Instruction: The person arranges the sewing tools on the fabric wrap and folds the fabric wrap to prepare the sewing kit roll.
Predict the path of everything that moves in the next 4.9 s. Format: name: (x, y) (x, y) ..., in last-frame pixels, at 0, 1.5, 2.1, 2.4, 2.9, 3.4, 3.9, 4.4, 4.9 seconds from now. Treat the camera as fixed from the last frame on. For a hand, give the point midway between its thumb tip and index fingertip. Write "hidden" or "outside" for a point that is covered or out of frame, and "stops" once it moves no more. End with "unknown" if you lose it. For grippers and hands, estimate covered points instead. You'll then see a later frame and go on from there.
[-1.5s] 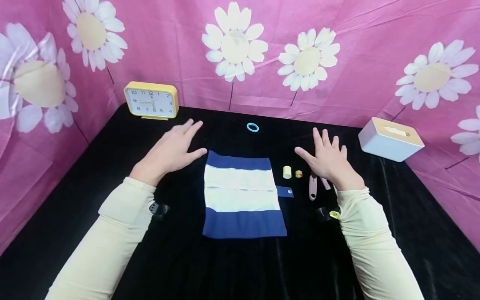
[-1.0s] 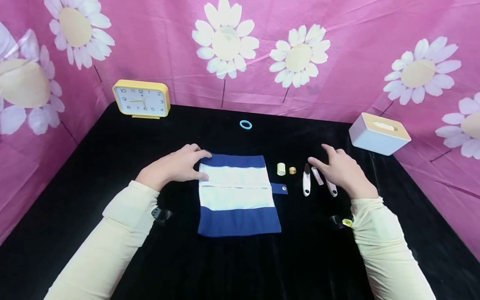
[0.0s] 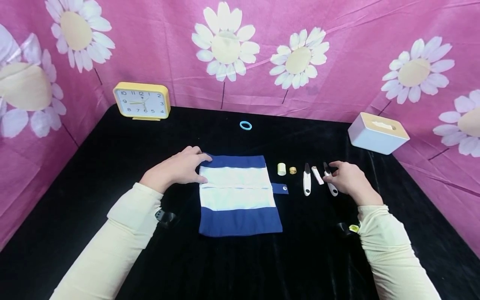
white thread snips with black tip: (331, 182) (295, 162) (270, 163) (265, 166) (263, 168) stops
right hand: (335, 171) (299, 152) (274, 153) (268, 156) (265, 159) stops

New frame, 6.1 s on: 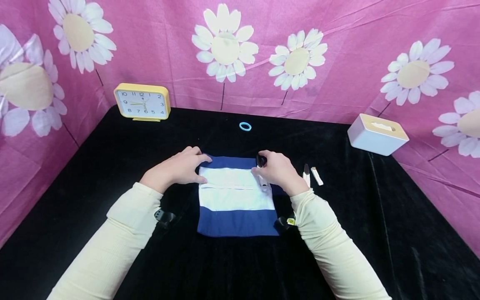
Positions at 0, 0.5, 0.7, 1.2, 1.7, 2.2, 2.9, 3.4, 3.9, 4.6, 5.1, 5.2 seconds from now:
white thread snips with black tip: (262, 175) (263, 177) (263, 179) (265, 182) (266, 187) (267, 189) (267, 192) (268, 194) stops
right hand: (262, 161) (263, 163) (264, 165) (264, 169) (265, 174) (266, 177) (269, 180) (270, 182) (271, 183) (272, 185) (292, 164) (300, 163)

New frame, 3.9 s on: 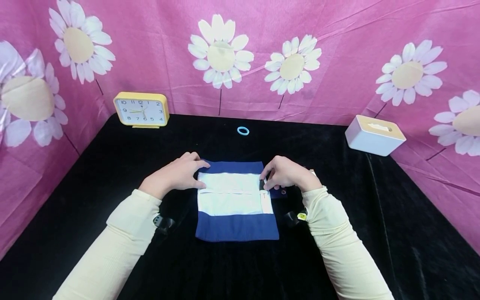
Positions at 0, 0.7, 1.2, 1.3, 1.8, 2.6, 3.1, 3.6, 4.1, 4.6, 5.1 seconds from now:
small white needle tube: (313, 173) (313, 173) (313, 173) (313, 173) (317, 179) (312, 173) (284, 169) (256, 173) (247, 177) (246, 181) (246, 183)
right hand: (268, 186) (269, 188) (288, 167) (297, 166) (322, 171) (318, 170) (287, 162) (259, 167) (249, 174) (249, 177) (251, 179)

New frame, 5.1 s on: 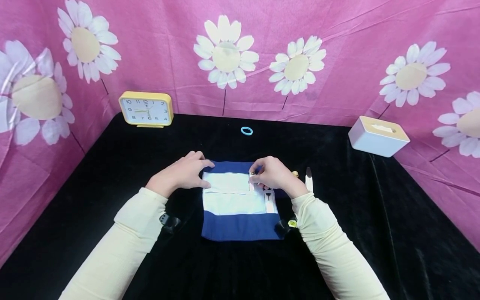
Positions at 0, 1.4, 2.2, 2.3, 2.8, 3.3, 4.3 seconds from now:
right hand: (255, 179) (255, 180) (254, 184) (254, 184) (263, 172) (294, 159) (315, 169)

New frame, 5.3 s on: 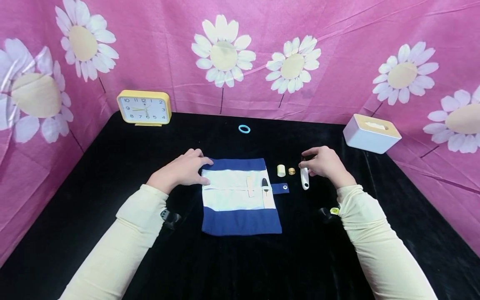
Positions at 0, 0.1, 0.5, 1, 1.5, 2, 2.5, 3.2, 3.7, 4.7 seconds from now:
white thread snips with black tip: (305, 174) (301, 172) (285, 166) (262, 167) (249, 169) (246, 168) (244, 169) (241, 170) (242, 172) (241, 175)
right hand: (307, 161) (304, 158) (288, 151) (264, 152) (253, 154) (249, 155) (247, 156) (243, 159) (244, 160) (243, 164)

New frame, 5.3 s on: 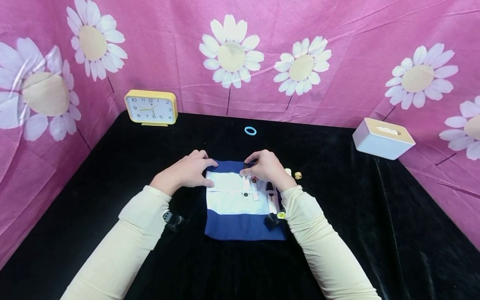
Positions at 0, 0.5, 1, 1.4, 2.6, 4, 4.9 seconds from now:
white thread snips with black tip: (246, 181) (246, 185) (247, 189) (247, 193) (247, 198) stops
right hand: (247, 169) (247, 172) (247, 176) (246, 180) (247, 185) (270, 158) (309, 170)

